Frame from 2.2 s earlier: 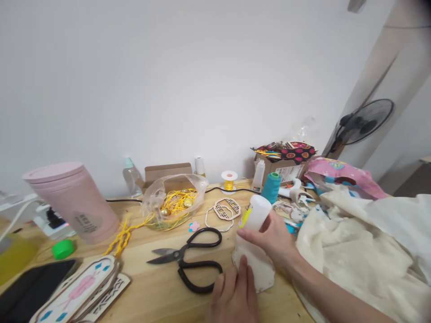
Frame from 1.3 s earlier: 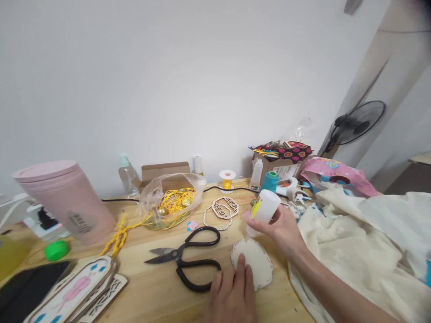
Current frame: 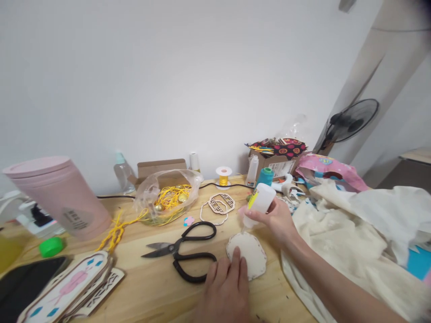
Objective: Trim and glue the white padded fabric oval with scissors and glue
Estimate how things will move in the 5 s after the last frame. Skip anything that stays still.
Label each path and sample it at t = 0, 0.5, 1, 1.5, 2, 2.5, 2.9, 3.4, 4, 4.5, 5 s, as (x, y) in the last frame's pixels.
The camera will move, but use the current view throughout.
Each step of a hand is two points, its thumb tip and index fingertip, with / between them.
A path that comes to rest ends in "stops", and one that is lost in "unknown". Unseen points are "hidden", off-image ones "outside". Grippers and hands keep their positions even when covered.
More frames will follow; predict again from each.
white glue bottle with yellow label: (259, 204) (256, 205) (259, 203) (258, 204) (262, 202) (262, 200) (265, 206) stops
left hand: (260, 310)/(244, 259) (265, 311)/(243, 259) (265, 309)/(244, 259) (259, 308)/(241, 258) (265, 318)/(245, 260) (257, 289)/(250, 267) (258, 279)/(255, 266) (257, 279)/(255, 266) (256, 277)/(257, 267) stops
right hand: (244, 211)/(251, 199) (242, 212)/(249, 202) (243, 211)/(252, 200) (244, 211)/(250, 200) (249, 210)/(256, 198) (253, 214)/(255, 198) (256, 218)/(256, 203) (259, 218)/(258, 202) (260, 220)/(258, 205) (265, 223)/(260, 206) (264, 223)/(261, 205)

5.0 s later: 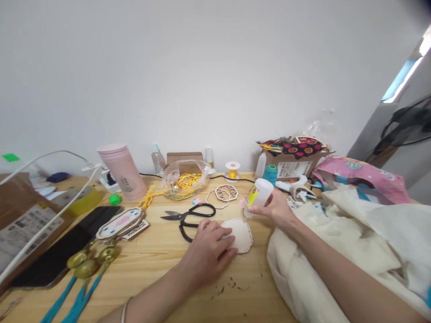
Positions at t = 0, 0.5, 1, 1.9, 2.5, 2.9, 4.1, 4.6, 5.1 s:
white glue bottle with yellow label: (258, 196) (257, 197) (258, 198) (261, 199) (261, 199) (262, 201) (265, 197) (264, 201) (264, 205)
left hand: (235, 248)/(239, 243) (234, 248)/(239, 243) (235, 248)/(239, 243) (235, 248)/(239, 243) (235, 249)/(238, 243) (235, 248)/(238, 243) (248, 249)/(237, 239) (233, 227)/(236, 224) (233, 226)/(235, 228)
right hand: (250, 209)/(253, 195) (247, 212)/(251, 195) (250, 212)/(253, 195) (253, 213)/(253, 198) (255, 215)/(254, 200) (255, 218)/(253, 200) (258, 208)/(259, 192) (258, 217)/(255, 199) (257, 221)/(253, 202)

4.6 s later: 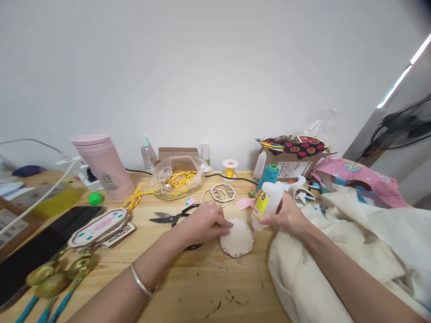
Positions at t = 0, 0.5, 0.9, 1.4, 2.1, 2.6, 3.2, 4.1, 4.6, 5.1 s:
white glue bottle with yellow label: (267, 204) (267, 209) (265, 210) (262, 215) (259, 218) (247, 224) (248, 222) (244, 220) stops
left hand: (231, 231)/(234, 228) (231, 231)/(233, 232) (230, 231)/(231, 232) (229, 231)/(228, 235) (230, 230)/(226, 237) (230, 229)/(223, 241) (231, 230)/(225, 240) (223, 228)/(219, 240) (224, 227)/(222, 238) (225, 222)/(221, 236)
right hand: (260, 222)/(256, 202) (259, 227)/(255, 204) (257, 231)/(253, 206) (258, 236)/(253, 208) (251, 242)/(245, 210) (247, 252)/(242, 216) (243, 248)/(240, 212) (236, 245)/(236, 213) (236, 245)/(236, 212) (233, 241)/(235, 211)

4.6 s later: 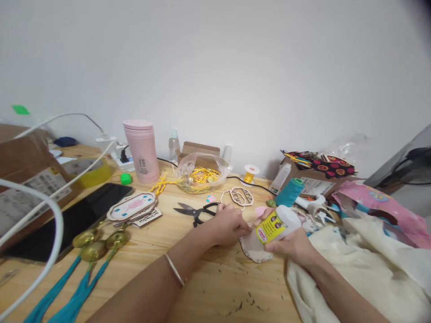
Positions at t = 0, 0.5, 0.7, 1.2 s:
white glue bottle with yellow label: (275, 227) (275, 226) (285, 216) (275, 220)
left hand: (246, 229)/(243, 240) (248, 225)/(243, 237) (247, 220)/(244, 228) (310, 296)/(267, 256)
right hand: (267, 250)/(266, 217) (264, 245)/(264, 216) (275, 232)/(276, 206) (266, 233)/(268, 209)

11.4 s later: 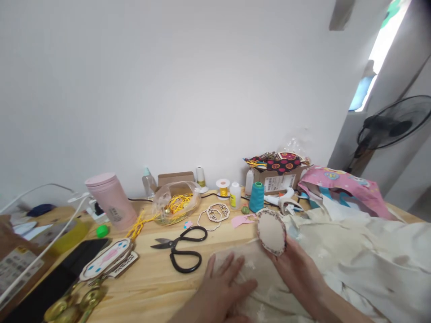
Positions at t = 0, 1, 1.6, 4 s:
white padded fabric oval: (271, 232) (261, 223) (263, 220) (237, 273)
large cream fabric sheet: (310, 274) (302, 273) (301, 266) (306, 261)
left hand: outside/(258, 286) (275, 318)/(276, 286) (250, 270)/(259, 274) unknown
right hand: (287, 233)/(274, 217) (271, 224)/(262, 212) (272, 221)/(265, 208) (256, 275)/(241, 240)

